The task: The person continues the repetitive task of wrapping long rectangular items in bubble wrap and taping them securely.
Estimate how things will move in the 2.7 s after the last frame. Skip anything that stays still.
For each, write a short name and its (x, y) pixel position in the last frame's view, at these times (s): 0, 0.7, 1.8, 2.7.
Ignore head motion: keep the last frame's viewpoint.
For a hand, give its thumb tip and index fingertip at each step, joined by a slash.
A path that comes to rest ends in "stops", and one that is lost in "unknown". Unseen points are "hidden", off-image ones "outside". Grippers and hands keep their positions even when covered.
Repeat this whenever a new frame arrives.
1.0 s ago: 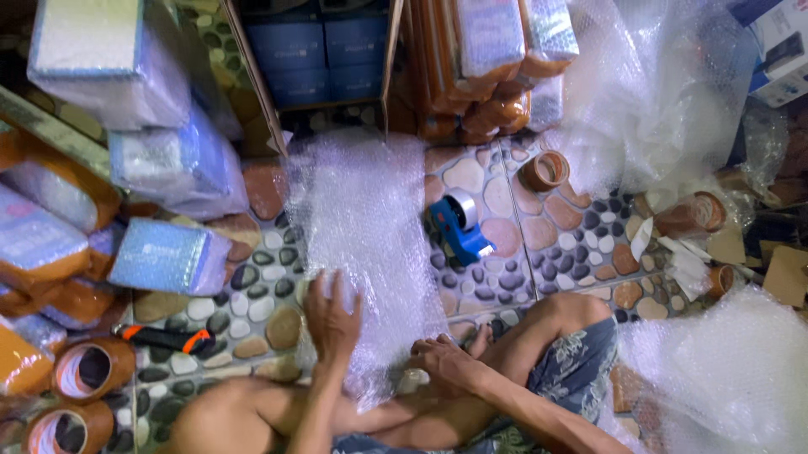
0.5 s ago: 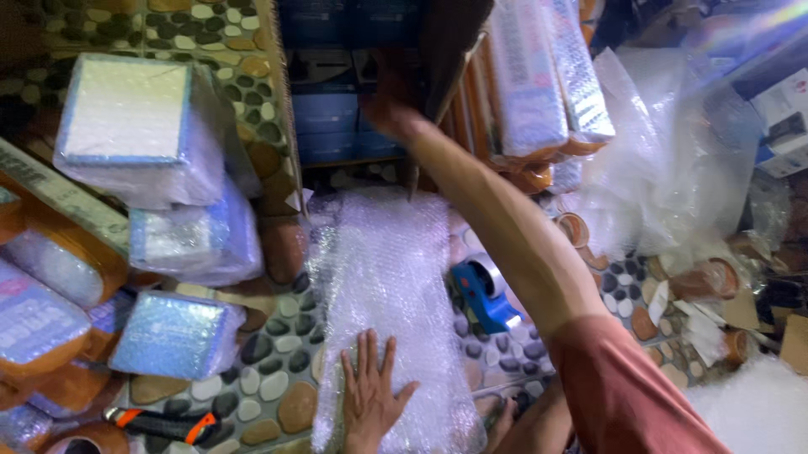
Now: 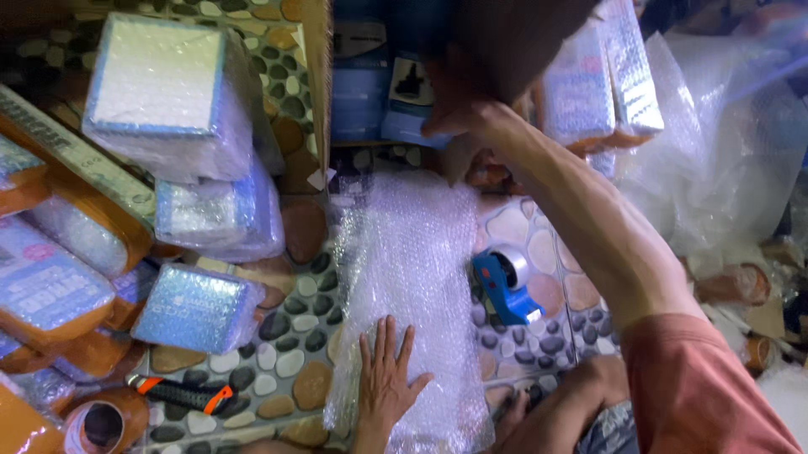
small blue product box: (414, 101) (397, 313) (403, 311) (413, 296)
left hand: (434, 383)/(412, 334) (426, 448)/(430, 419) (418, 437)/(428, 416) (465, 338)/(449, 294)
right hand: (432, 144)/(421, 68) (423, 354)/(389, 292) (427, 352)/(392, 287) (427, 280)/(428, 261)

